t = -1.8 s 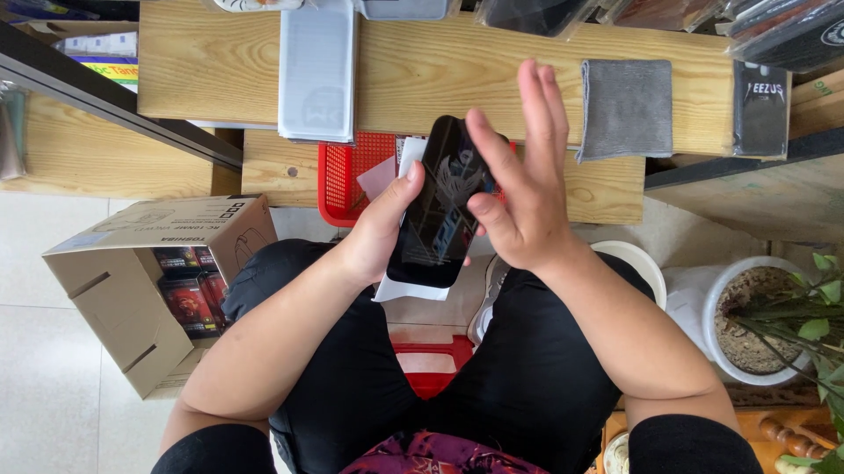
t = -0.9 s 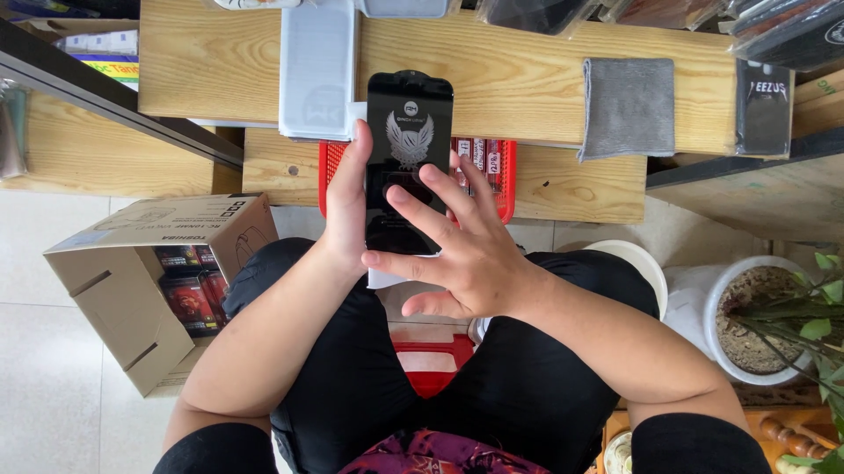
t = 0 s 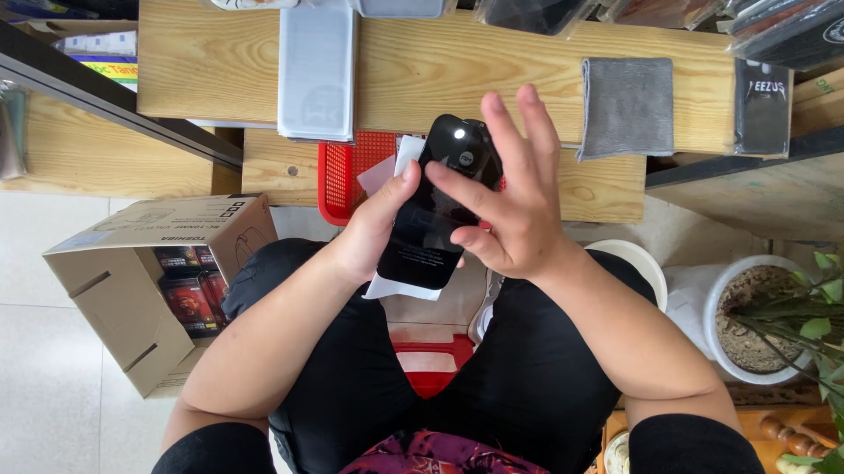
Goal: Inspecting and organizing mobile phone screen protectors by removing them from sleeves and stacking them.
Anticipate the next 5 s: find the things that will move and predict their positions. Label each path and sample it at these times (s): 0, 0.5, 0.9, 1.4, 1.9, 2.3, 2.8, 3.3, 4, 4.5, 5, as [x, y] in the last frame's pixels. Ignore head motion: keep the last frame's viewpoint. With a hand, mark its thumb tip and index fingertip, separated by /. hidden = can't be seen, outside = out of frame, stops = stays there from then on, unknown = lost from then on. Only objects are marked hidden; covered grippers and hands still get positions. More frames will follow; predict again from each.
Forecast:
black glass screen protector: [437, 204] [442, 207] [415, 163] [426, 179] [442, 214] [446, 211] [439, 196] [480, 159] [529, 170] stops
white translucent sleeve: [397, 226] [400, 228] [377, 217] [385, 224] [405, 235] [405, 235] [395, 224] [447, 185] [434, 190] [427, 189] [425, 186]
left hand: [416, 161]/[471, 204] [422, 171]/[484, 193] [366, 126]/[448, 148] [385, 135]/[463, 135] [428, 166]/[478, 217] [425, 165]/[480, 216] [400, 160]/[477, 185] [474, 202]/[470, 138] [419, 154]/[417, 193] [425, 150]/[429, 152] [423, 150]/[424, 155]
right hand: [463, 242]/[427, 168] [495, 200]/[492, 111] [409, 309]/[368, 248] [418, 274]/[382, 209] [468, 229]/[443, 149] [478, 214]/[468, 130] [484, 193]/[493, 104] [468, 186]/[486, 107] [603, 107]/[508, 86] [604, 119]/[507, 85] [603, 109]/[506, 83]

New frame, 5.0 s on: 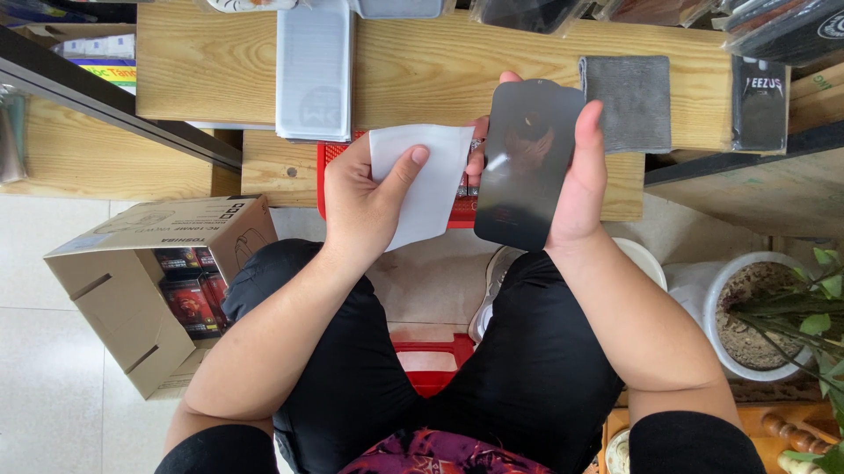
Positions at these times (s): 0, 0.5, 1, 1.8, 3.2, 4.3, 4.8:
black glass screen protector: [529, 165] [539, 160] [558, 131] [518, 138] hidden hidden hidden
white translucent sleeve: [422, 184] [422, 181] [432, 173] [440, 176] [440, 205] [439, 205] [446, 218]
left hand: [420, 148]/[421, 153] [428, 157]/[410, 175] [437, 166]/[432, 173] [433, 168]/[438, 166] [456, 162]/[449, 165] [426, 154]/[433, 185] [445, 171]/[432, 205]
right hand: [598, 105]/[502, 81] [615, 109]/[539, 61] [666, 103]/[634, 45] [574, 123]/[579, 75] [464, 178]/[478, 118] [441, 205]/[457, 229] [473, 163]/[470, 192]

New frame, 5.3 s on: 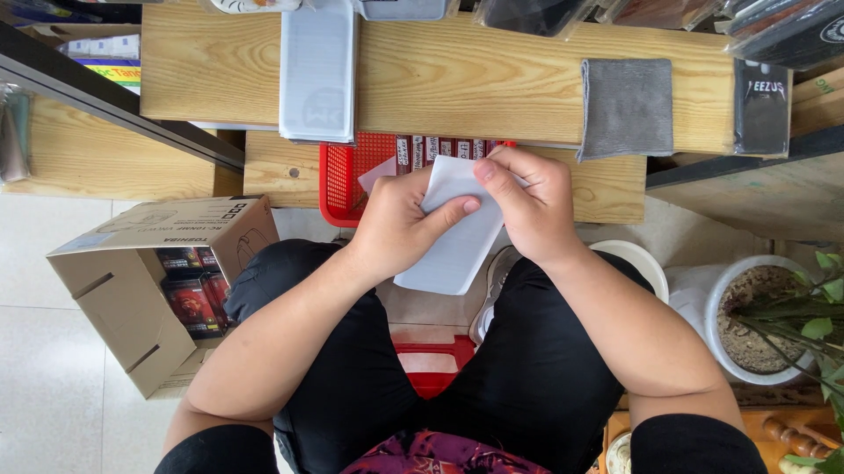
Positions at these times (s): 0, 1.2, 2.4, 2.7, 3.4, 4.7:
black glass screen protector: hidden [401, 188] [460, 126] [432, 105] [333, 74] hidden
white translucent sleeve: [454, 226] [400, 186] [460, 114] [433, 92] [333, 66] hidden
left hand: [476, 193]/[456, 204] [317, 111]/[358, 130] [447, 160]/[450, 170] [416, 137]/[426, 142] [330, 85]/[320, 70] [355, 106]/[294, 37]
right hand: [483, 159]/[485, 196] [435, 227]/[467, 253] [469, 160]/[465, 199] [445, 181]/[441, 207] [436, 205]/[448, 215] [473, 170]/[472, 173]

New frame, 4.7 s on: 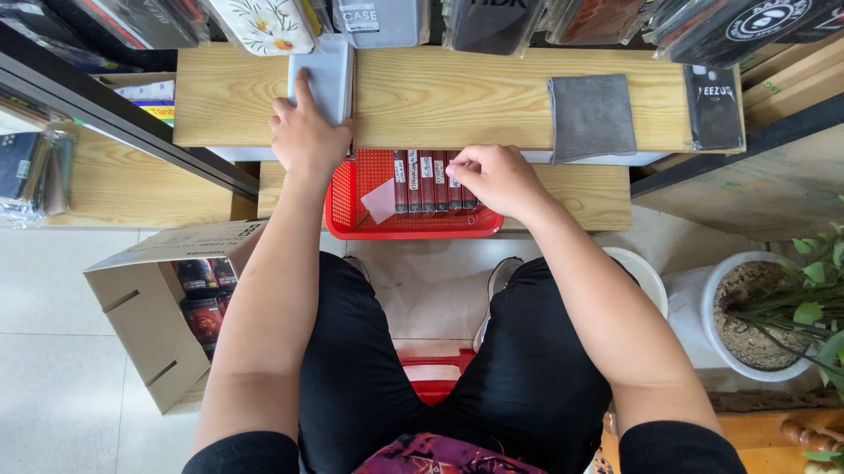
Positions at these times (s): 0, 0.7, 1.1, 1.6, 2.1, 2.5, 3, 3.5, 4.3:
stack of sleeved screen protectors: [320, 90] [431, 136] [433, 84] [430, 77] [441, 102] [394, 134] [373, 138] [370, 133] [381, 132]
left hand: [350, 125]/[299, 72] [442, 197]/[407, 131] [437, 119]/[411, 66] [439, 112]/[413, 78] [449, 134]/[417, 109] [406, 164]/[401, 141] [397, 169]/[392, 146] [396, 171]/[391, 145] [405, 170]/[398, 140]
right hand: [451, 169]/[452, 174] [424, 148]/[426, 139] [439, 108]/[444, 83] [426, 118]/[434, 97] [431, 146]/[429, 120] [407, 211]/[407, 215] [404, 216]/[395, 226] [414, 204]/[397, 224] [417, 202]/[405, 218]

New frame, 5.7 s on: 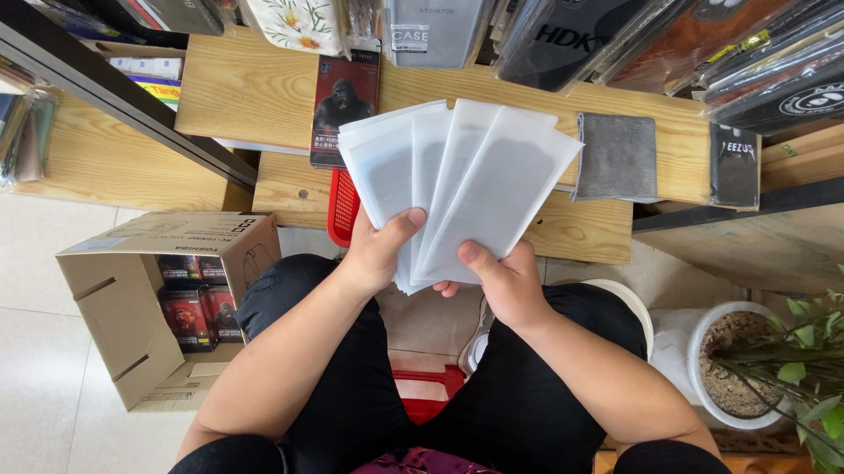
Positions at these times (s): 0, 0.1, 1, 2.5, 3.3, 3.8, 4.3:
stack of sleeved screen protectors: [450, 188] [449, 187] [449, 182] [450, 170] [451, 165] [452, 160] [455, 153]
left hand: [444, 212]/[437, 170] [443, 212]/[436, 167] [407, 197]/[411, 152] [401, 178]/[394, 143] [400, 168]/[388, 135] [395, 172]/[385, 135] [395, 159]/[383, 135]
right hand: [459, 239]/[443, 258] [461, 237]/[443, 255] [465, 230]/[441, 251] [484, 218]/[456, 235] [496, 210]/[465, 226] [498, 210]/[467, 223] [507, 201]/[474, 213]

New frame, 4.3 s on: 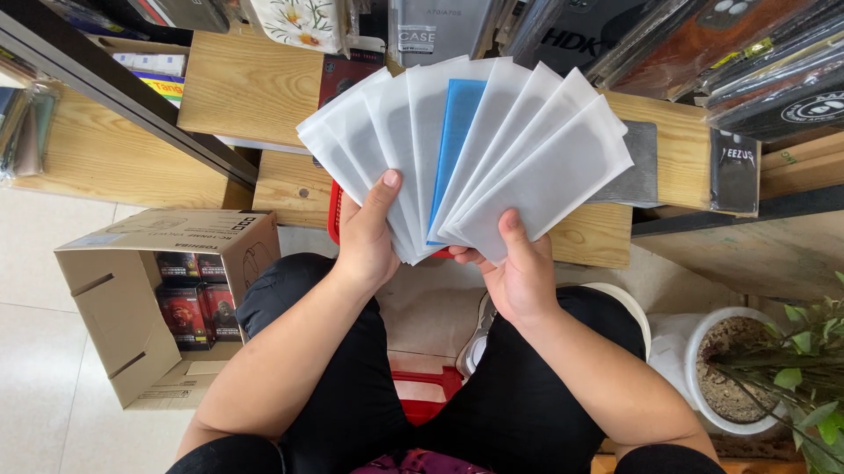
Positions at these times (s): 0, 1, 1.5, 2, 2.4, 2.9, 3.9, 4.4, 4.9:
stack of sleeved screen protectors: [460, 154] [463, 143] [462, 138] [461, 136] [465, 132] [457, 164] [477, 101] [475, 98] [470, 106]
left hand: [401, 159]/[388, 135] [377, 158]/[382, 129] [377, 152]/[384, 135] [350, 167]/[375, 132] [350, 158]/[382, 128] [400, 176]/[398, 130] [480, 129]/[475, 84] [475, 130]/[460, 82] [470, 134]/[457, 99]
right hand: [511, 203]/[478, 215] [519, 201]/[493, 205] [529, 198]/[500, 202] [531, 193]/[503, 197] [534, 193]/[509, 193] [475, 222]/[485, 205] [468, 126]/[491, 100] [457, 133]/[480, 96] [456, 136]/[477, 104]

